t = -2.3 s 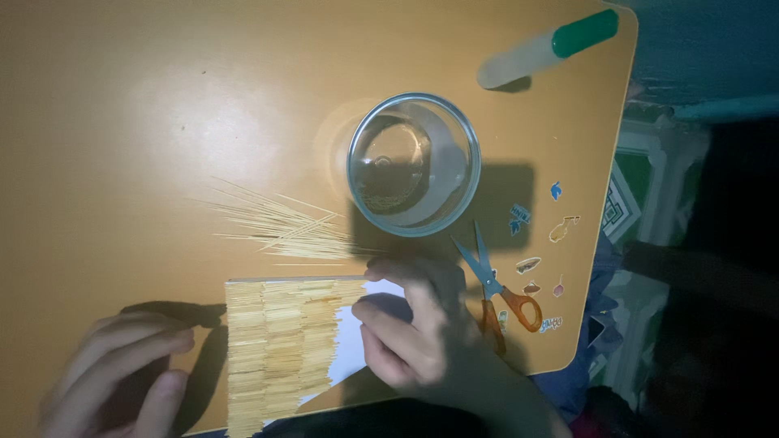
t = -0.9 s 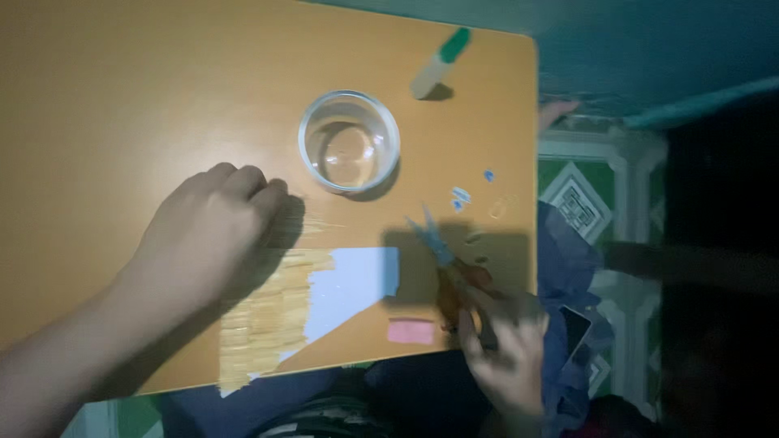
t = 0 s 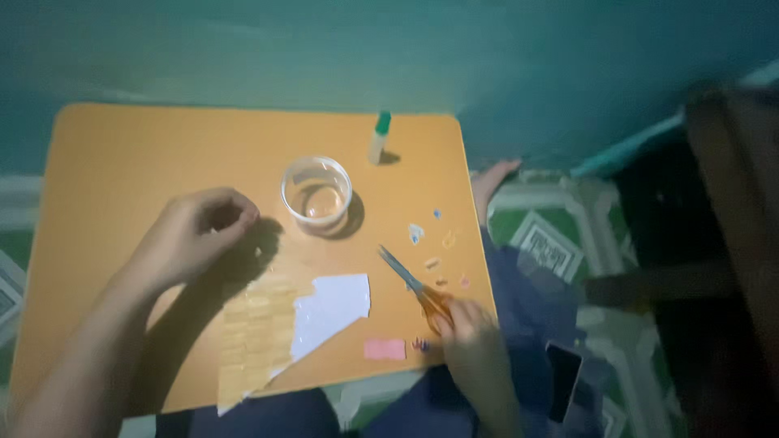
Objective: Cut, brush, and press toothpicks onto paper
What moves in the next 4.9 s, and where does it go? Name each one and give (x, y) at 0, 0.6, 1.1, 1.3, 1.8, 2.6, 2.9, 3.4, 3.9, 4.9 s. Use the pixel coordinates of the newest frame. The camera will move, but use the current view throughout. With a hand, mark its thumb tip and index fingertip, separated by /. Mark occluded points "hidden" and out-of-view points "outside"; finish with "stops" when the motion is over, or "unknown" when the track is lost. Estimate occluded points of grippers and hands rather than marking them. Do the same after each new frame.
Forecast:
orange-handled scissors: (419, 290) (331, 222) (331, 221) (329, 223) (331, 229) (324, 229) (326, 228) (327, 229) (331, 229) (429, 303)
toothpick: hidden hidden (306, 214) (307, 217) (307, 219) (299, 217) (301, 220) (305, 222) (306, 217) (289, 355)
left hand: (252, 217)/(255, 228) (297, 221)/(298, 210) (307, 225)/(314, 219) (304, 227)/(312, 219) (305, 228)/(315, 216) (296, 228)/(286, 220) (304, 236)/(306, 221) (305, 238)/(314, 225) (303, 234)/(314, 219) (285, 377)/(292, 344)
right hand: (436, 317)/(438, 303) (342, 269)/(357, 237) (337, 265)/(362, 236) (333, 266)/(360, 239) (336, 266)/(360, 250) (336, 270)/(345, 254) (334, 267)/(349, 244) (331, 268)/(350, 246) (340, 264)/(358, 259) (429, 333)/(443, 327)

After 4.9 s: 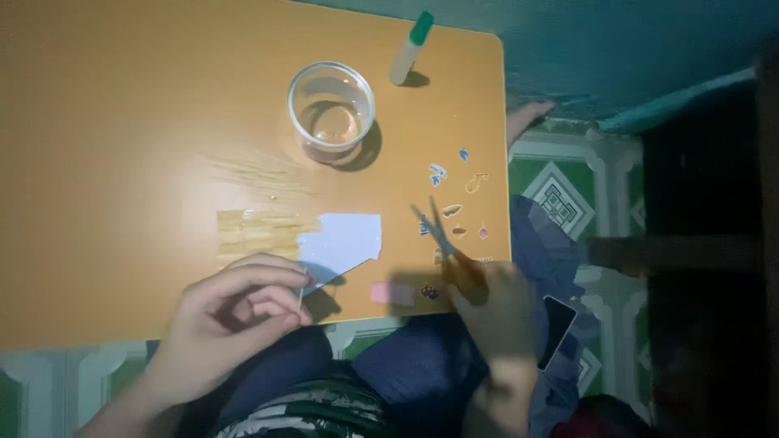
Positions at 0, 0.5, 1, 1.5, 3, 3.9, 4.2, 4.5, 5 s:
orange-handled scissors: (448, 251) (446, 245) (390, 375) (345, 377) (337, 387) (333, 379) stops
toothpick: (301, 298) (296, 313) (302, 333) (322, 373) (315, 375) (301, 368) (301, 367) (301, 367) (297, 351)
left hand: (295, 322)/(304, 287) (293, 335)/(303, 295) (301, 356)/(313, 317) (312, 400)/(337, 355) (309, 395)/(335, 367) (302, 379)/(326, 355) (301, 381)/(325, 358) (302, 381)/(324, 359) (292, 370)/(317, 340)
right hand: (447, 283)/(462, 277) (444, 282)/(469, 286) (396, 409)/(390, 362) (366, 427)/(398, 383) (359, 434)/(360, 390) (346, 426)/(360, 396) (344, 426)/(358, 399) (342, 428)/(356, 398) (350, 427)/(358, 383)

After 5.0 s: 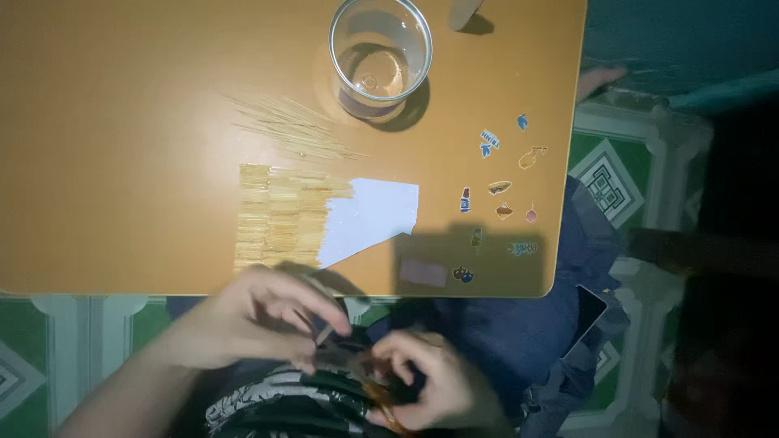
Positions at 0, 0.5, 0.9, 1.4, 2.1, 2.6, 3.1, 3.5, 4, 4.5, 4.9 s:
orange-handled scissors: (353, 364) (510, 209) (499, 205) stops
small pink brush: (424, 273) (424, 273) (424, 273) (424, 273) (424, 273) (424, 273) (424, 273) (420, 272) (371, 324) (370, 336) (369, 346)
toothpick: (323, 337) (325, 312) (360, 316) (368, 328) (370, 349) (360, 354) (346, 341) (334, 291) (346, 300) (361, 321) (347, 326)
left hand: (317, 357)/(345, 327) (315, 336)/(340, 290) (342, 329)/(366, 289) (352, 335)/(376, 298) (355, 355)/(377, 302) (284, 323)/(299, 326) (326, 345)/(338, 348) (322, 295)/(321, 288) (326, 304)/(328, 301) (352, 324)/(354, 318) (354, 326)/(357, 323)
right hand: (372, 415)/(383, 369) (492, 254)/(510, 227) (465, 277)/(461, 262) (382, 321)/(385, 325) (383, 332)/(381, 344) (372, 350)/(377, 354) (354, 332)/(359, 328) (407, 285)/(410, 253) (379, 304)/(379, 293) (345, 346)/(349, 345) (377, 356)/(383, 327)

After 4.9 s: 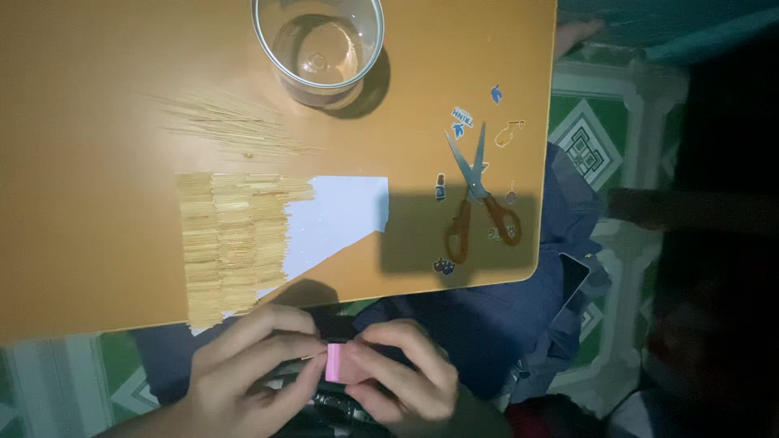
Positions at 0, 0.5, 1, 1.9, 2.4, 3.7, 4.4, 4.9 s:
small pink brush: (344, 363) (348, 384) (350, 367) (400, 264) (400, 264) hidden hidden hidden
toothpick: (312, 356) (320, 347) (333, 350) (356, 356) (300, 372) hidden hidden hidden
short toothpick piece: hidden hidden hidden hidden (322, 370) (290, 174) stops
left hand: (320, 356)/(323, 350) (309, 352)/(311, 353) (331, 359)/(327, 344) (349, 361)/(352, 355) (325, 377)/(327, 365) (129, 216)/(132, 235) stops
right hand: (350, 382)/(355, 348) (342, 396)/(353, 371) (365, 364)/(361, 342) (355, 369)/(356, 361) (340, 366)/(340, 365) (316, 170)/(308, 179) (323, 163)/(307, 175) (312, 167)/(305, 174)

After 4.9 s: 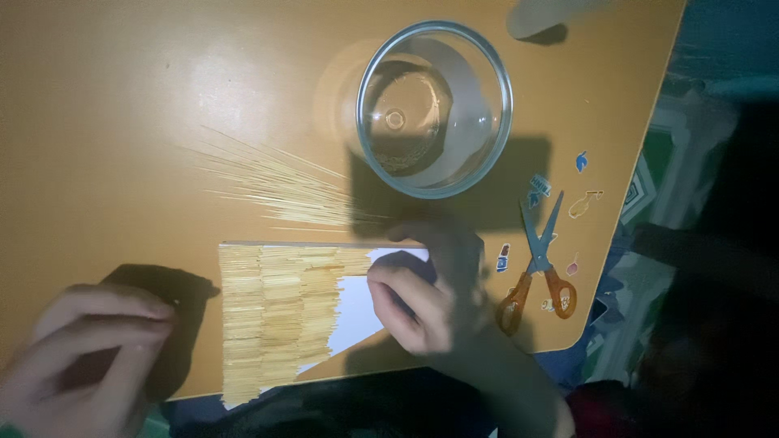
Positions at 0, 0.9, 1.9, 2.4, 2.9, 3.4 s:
small pink brush: hidden hidden (443, 341) (446, 396) outside outside
toothpick: hidden hidden (143, 306) (288, 402) outside hidden
left hand: (165, 309)/(170, 335) (162, 307)/(167, 333) (150, 314)/(138, 282) outside outside outside
right hand: (384, 269)/(379, 281) (373, 284)/(353, 280) (462, 360)/(458, 343) outside outside outside

